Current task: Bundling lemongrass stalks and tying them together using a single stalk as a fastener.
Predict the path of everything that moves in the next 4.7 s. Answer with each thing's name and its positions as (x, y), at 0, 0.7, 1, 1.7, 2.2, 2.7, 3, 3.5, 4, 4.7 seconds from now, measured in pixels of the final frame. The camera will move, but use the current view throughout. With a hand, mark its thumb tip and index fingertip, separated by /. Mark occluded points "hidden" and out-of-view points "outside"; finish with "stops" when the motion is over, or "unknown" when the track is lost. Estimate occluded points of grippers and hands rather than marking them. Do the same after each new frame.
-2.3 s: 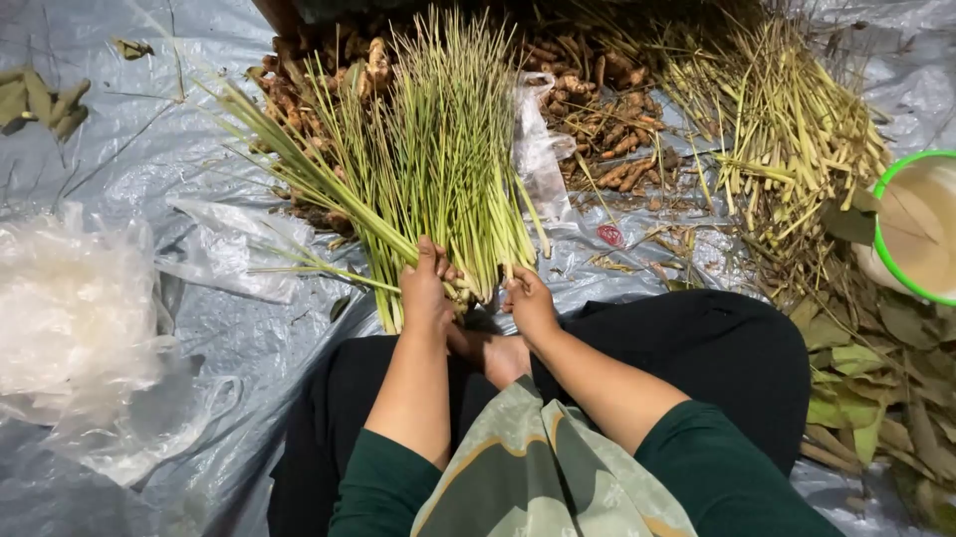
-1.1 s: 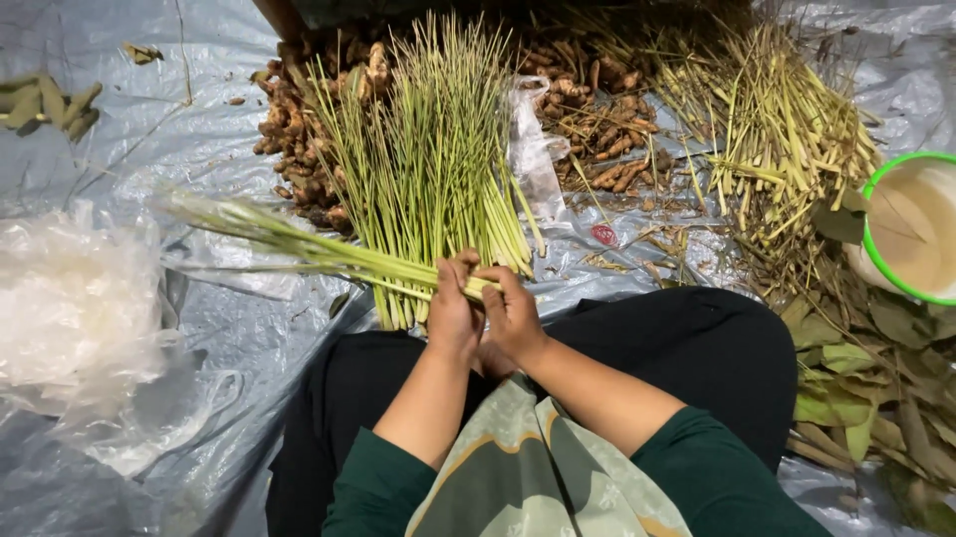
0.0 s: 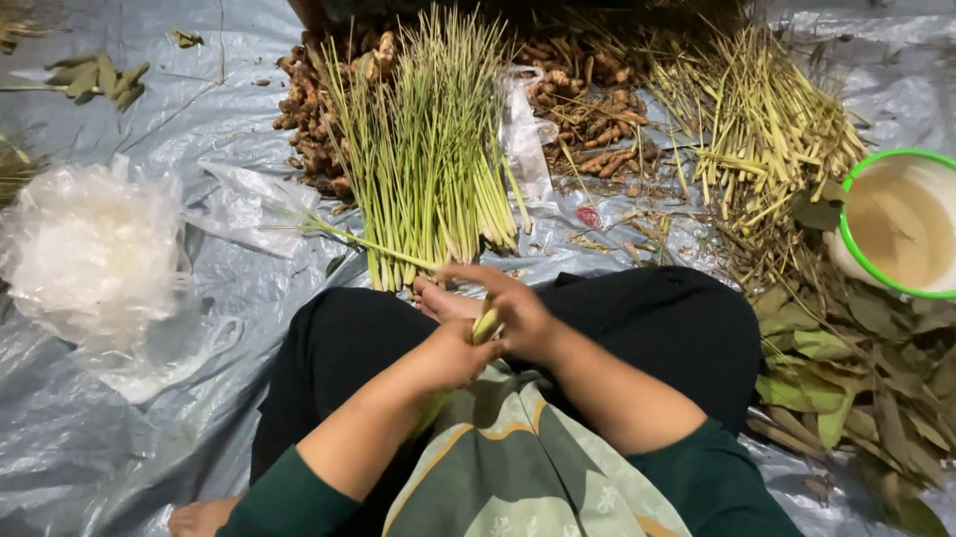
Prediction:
bundle of lemongrass stalks: (444, 391) (431, 404) (427, 402) (440, 365) (329, 402) (326, 405) (336, 388) (366, 373) (394, 362) (425, 358)
red rubber band: hidden hidden hidden hidden hidden (576, 222) (579, 220) (482, 277) (480, 317) (478, 301)
left hand: (506, 345)/(485, 358) (494, 347)/(469, 367) (494, 353)/(475, 372) (480, 370)/(465, 377) (415, 348)/(391, 359) (412, 341)/(391, 355) (409, 337)/(395, 343) (456, 338)/(440, 328) (453, 336)/(452, 325) (475, 358)/(460, 329)
right hand: (499, 306)/(442, 266) (486, 318)/(483, 313) (492, 309)/(468, 290) (459, 336)/(454, 335) (585, 239)/(597, 238) (580, 225)/(586, 230) (591, 221)/(590, 223) (498, 284)/(492, 280) (501, 311)/(479, 294) (458, 344)/(459, 304)

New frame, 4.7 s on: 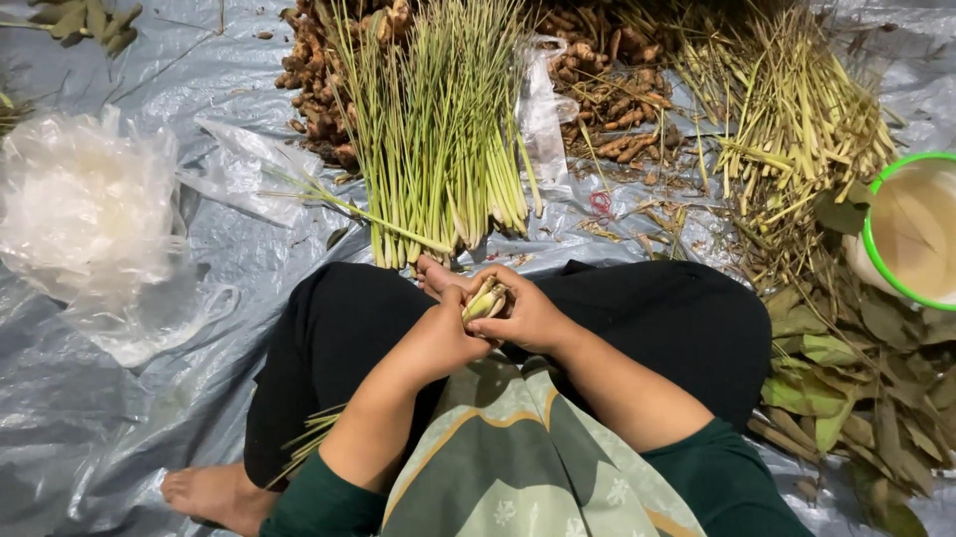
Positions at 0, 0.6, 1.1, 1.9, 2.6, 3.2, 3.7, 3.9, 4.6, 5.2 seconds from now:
bundle of lemongrass stalks: (433, 343) (450, 316) (417, 302) (413, 307) (406, 348) (377, 355) (393, 202) (407, 189) (431, 179) (441, 160)
red rubber band: (491, 287) (490, 274) (462, 281) (455, 293) (481, 281) hidden hidden hidden hidden hidden
left hand: (486, 346)/(470, 314) (482, 313)/(469, 322) (437, 284)/(447, 288) (441, 303)/(439, 287) (462, 316)/(452, 313) (469, 333)/(461, 308) (469, 283)/(464, 238) (455, 251)/(445, 227) (461, 229)/(470, 221) (466, 216)/(476, 207)
right hand: (468, 331)/(471, 289) (472, 303)/(508, 240) (478, 316)/(470, 304) (509, 307)/(508, 321) (555, 278)/(497, 243) (500, 287)/(496, 277) (486, 319)/(479, 313) (475, 305)/(466, 290) (495, 278)/(474, 263) (500, 277)/(484, 284)

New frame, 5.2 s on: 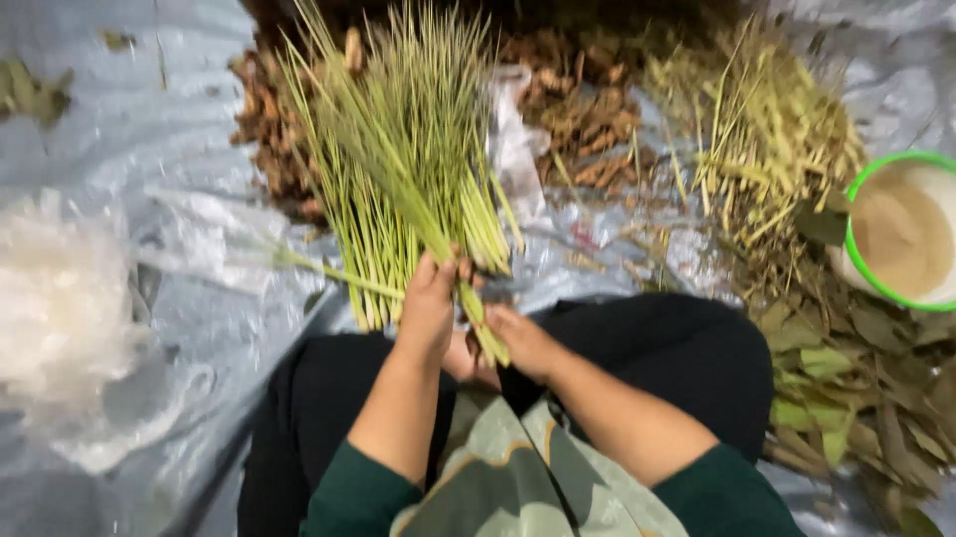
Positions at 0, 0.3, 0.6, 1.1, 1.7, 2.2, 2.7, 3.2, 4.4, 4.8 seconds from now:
bundle of lemongrass stalks: (415, 212) (406, 230) (394, 219) outside outside outside outside hidden hidden hidden
bundle of lemongrass stalks: hidden hidden hidden hidden hidden hidden hidden (347, 267) (318, 206) (323, 204)
left hand: (447, 259)/(456, 249) (430, 261)/(443, 271) (425, 247)/(439, 243) (456, 247)/(458, 225) (456, 247)/(461, 231) (461, 250)/(466, 239) (450, 226)/(455, 217) (333, 218)/(345, 240) (370, 266)/(353, 260) (343, 244)/(344, 247)
right hand: (487, 313)/(471, 321) (474, 336)/(467, 343) (481, 337)/(475, 303) (538, 17)/outside outside outside outside (507, 304)/(503, 281) (510, 329)/(502, 315) (507, 330)/(499, 316)

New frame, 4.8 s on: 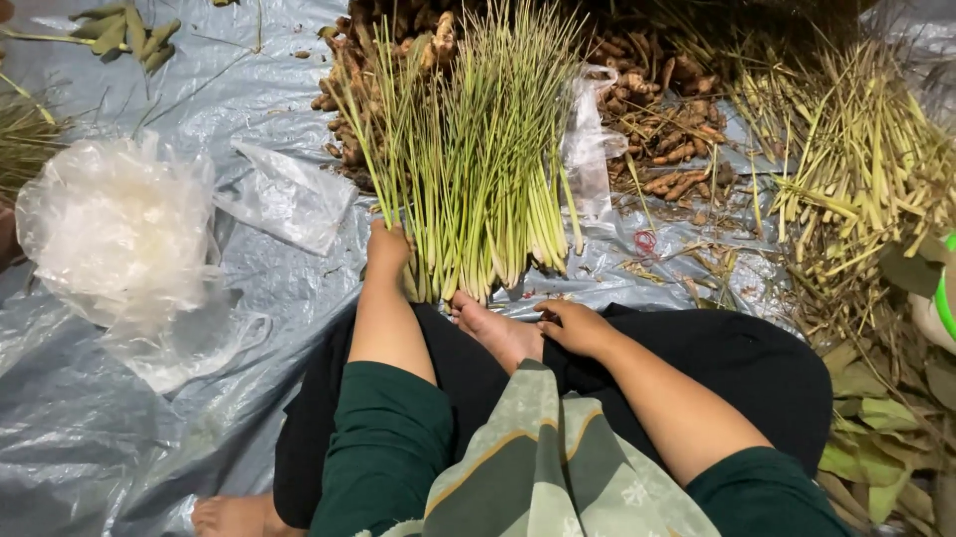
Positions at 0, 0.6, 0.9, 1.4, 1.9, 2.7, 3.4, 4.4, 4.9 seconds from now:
bundle of lemongrass stalks: (379, 182) (452, 220) (413, 252) (379, 435) (365, 430) (368, 426) (369, 382) (460, 362) (461, 441)
left hand: (394, 223)/(394, 225) (482, 258)/(511, 296) (494, 280)/(519, 290) (487, 383)/(461, 373) (455, 351)/(432, 358) (456, 348)/(435, 353) (468, 336)/(440, 331) (558, 361)/(551, 317) (559, 383)/(530, 383)
right hand: (542, 328)/(535, 313) (529, 288)/(515, 264) (534, 289)/(510, 296) (485, 354)/(485, 360) (566, 253)/(564, 253) (519, 262)/(521, 261) (599, 260)/(611, 260) (653, 364)/(661, 309) (583, 349)/(585, 332)

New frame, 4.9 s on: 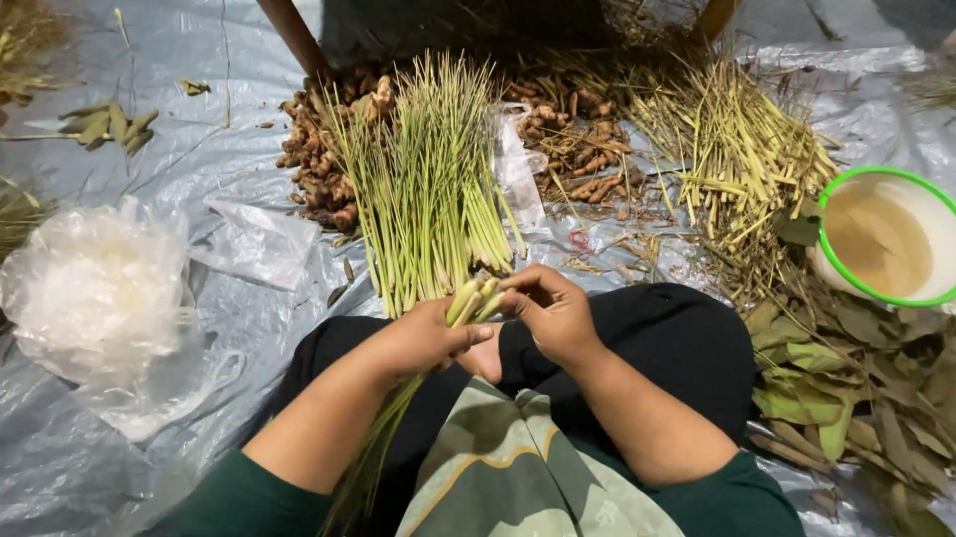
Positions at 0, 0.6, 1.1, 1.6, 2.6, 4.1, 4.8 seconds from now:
bundle of lemongrass stalks: (409, 388) (425, 371) (411, 397) (310, 366) (367, 379) (433, 396) (437, 406)
single lemongrass stalk: hidden hidden (495, 326) (624, 278) (488, 174) (383, 232) (383, 232)
left hand: (489, 331)/(466, 338) (495, 339)/(468, 335) (483, 339)/(459, 337) (412, 324)/(382, 296) (436, 323)/(421, 322) (495, 347)/(491, 350) (483, 360)/(483, 372)
right hand: (501, 294)/(503, 283) (477, 335)/(491, 322) (545, 269)/(538, 281) (754, 312)/(763, 306) (487, 168)/(482, 186) (494, 295)/(496, 309) (478, 323)/(481, 334)

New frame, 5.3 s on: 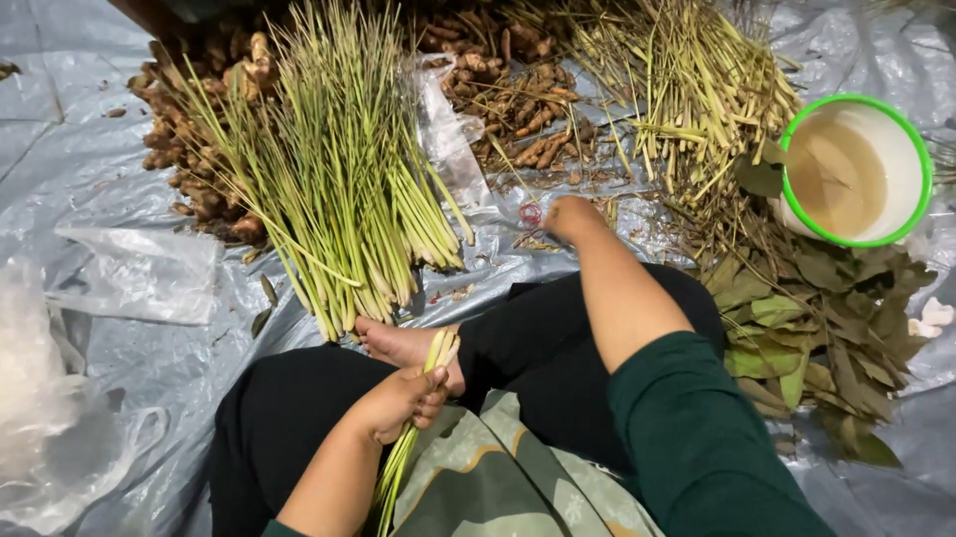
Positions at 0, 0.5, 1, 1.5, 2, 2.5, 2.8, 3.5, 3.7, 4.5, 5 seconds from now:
bundle of lemongrass stalks: (409, 433) (403, 429) (398, 442) (392, 445) (397, 447) (405, 433) (441, 421) (392, 389) (392, 393) (369, 426) (347, 434)
red rubber band: hidden hidden (528, 217) (527, 222) (448, 348) (482, 336) (471, 347) (443, 377) (443, 373) (460, 361) hidden
left hand: (441, 369)/(438, 388) (437, 367)/(424, 386) (438, 371)/(420, 383) (430, 373)/(416, 380) (439, 375)/(433, 383) (460, 403)/(453, 400) (480, 427)/(461, 400) (432, 386)/(411, 374) (427, 377)/(419, 372) (441, 384)/(426, 361) (435, 384)/(418, 372)
right hand: (548, 228)/(552, 228) (542, 224)/(550, 226) (538, 220)/(541, 224) (532, 234)/(530, 233) (457, 346)/(451, 351) (502, 352)/(491, 276) (465, 421)/(442, 355) (455, 399)/(449, 392) (456, 392)/(460, 386) (490, 354)/(463, 315) (461, 371)/(452, 340)

